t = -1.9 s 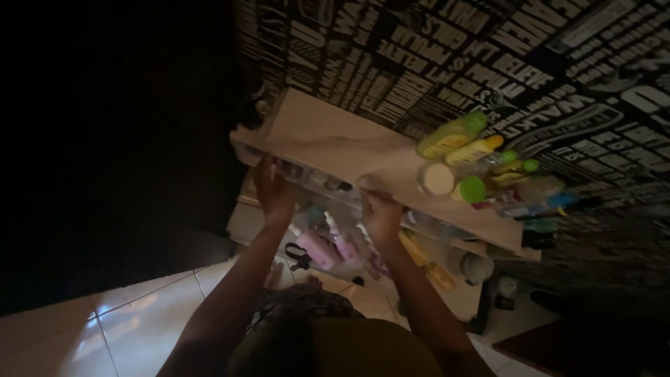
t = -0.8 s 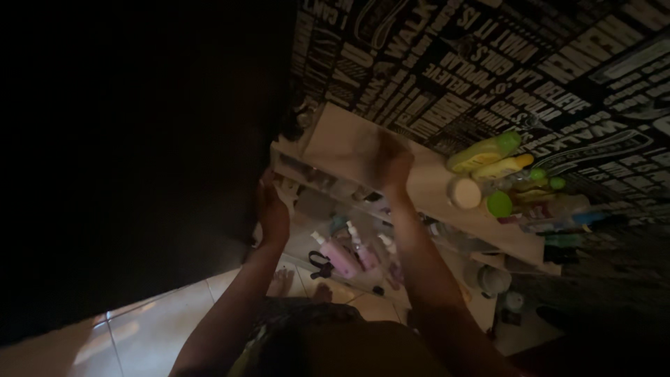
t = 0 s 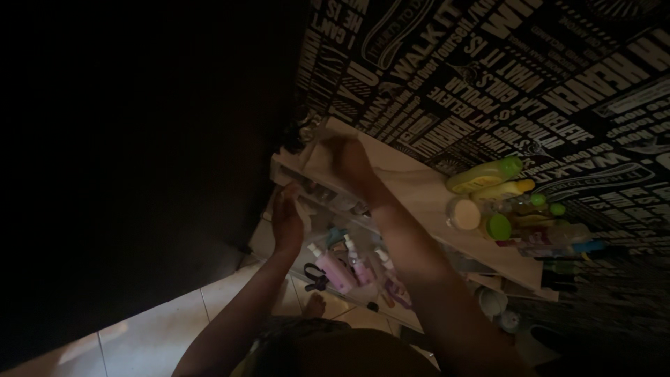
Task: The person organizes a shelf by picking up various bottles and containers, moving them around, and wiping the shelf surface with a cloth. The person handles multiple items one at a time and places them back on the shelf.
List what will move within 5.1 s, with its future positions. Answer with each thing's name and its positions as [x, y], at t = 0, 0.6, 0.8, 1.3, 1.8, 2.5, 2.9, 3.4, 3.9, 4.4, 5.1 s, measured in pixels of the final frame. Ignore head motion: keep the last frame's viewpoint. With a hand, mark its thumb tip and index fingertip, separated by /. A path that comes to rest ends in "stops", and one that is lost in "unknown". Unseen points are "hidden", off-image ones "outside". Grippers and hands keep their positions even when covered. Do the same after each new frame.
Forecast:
white wiping cloth: [337, 147] [340, 141] [337, 147] [322, 137] [324, 160] [327, 195] [342, 159] [381, 192] [344, 199] [398, 213] [389, 203]
left hand: [290, 195]/[295, 185] [339, 192]/[331, 175] [339, 191]/[330, 175] [341, 192]/[329, 168] [327, 197]/[312, 163] [305, 190]/[298, 166] [301, 194]/[297, 177] [321, 200]/[317, 183] [343, 202]/[344, 185] [397, 222]/[407, 209] [351, 204]/[354, 172]
right hand: [332, 155]/[324, 144] [343, 149]/[336, 131] [339, 154]/[332, 136] [329, 150]/[326, 126] [325, 182]/[319, 158] [340, 194]/[335, 174] [331, 179]/[335, 157] [371, 204]/[374, 185] [361, 213]/[359, 197] [389, 228]/[394, 215] [379, 219]/[385, 200]

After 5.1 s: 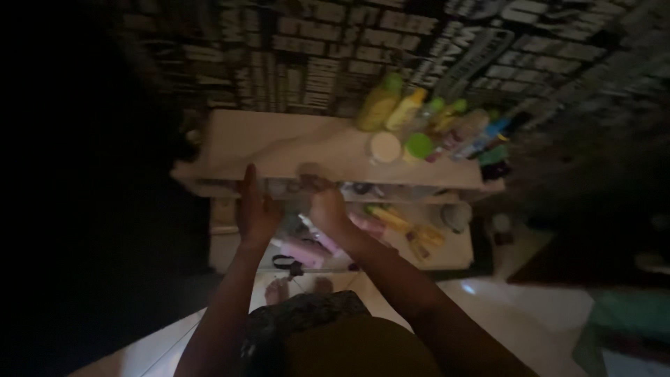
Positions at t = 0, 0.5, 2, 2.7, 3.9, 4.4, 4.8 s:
white wiping cloth: [309, 176] [320, 136] [231, 216] [247, 253] [286, 204] [303, 184] [298, 161]
large pink pump bottle: [304, 251] [304, 251] [304, 251] [304, 251] [311, 238] [326, 230] [324, 228]
left hand: [266, 196]/[251, 165] [221, 210]/[201, 185] [203, 220]/[202, 209] [241, 253]/[231, 247] [283, 214]/[273, 201] [296, 194]/[300, 187] [296, 175]/[293, 176]
right hand: [306, 196]/[303, 175] [309, 142]/[304, 127] [245, 221]/[238, 213] [295, 234]/[295, 226] [306, 255]/[304, 215] [322, 247]/[331, 188] [327, 231]/[329, 191]

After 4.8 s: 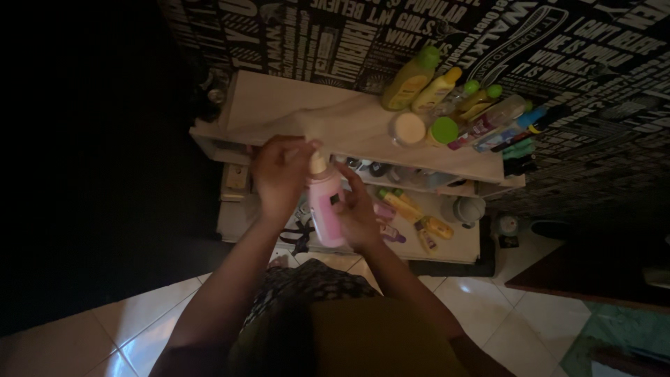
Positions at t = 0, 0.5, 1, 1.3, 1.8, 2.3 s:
white wiping cloth: [310, 130] [332, 143] [291, 140] [322, 155] [298, 153] [262, 145]
large pink pump bottle: [327, 203] [338, 201] [330, 202] [334, 201] [324, 206] [325, 182]
left hand: [306, 144]/[303, 145] [321, 163]/[327, 155] [299, 159]/[288, 130] [310, 172]/[315, 169] [328, 189]/[333, 161] [266, 162]/[267, 143]
right hand: [330, 206]/[337, 166] [349, 204]/[340, 174] [353, 202]/[328, 178] [344, 182]/[333, 169] [340, 176]/[347, 137] [333, 168]/[345, 130]

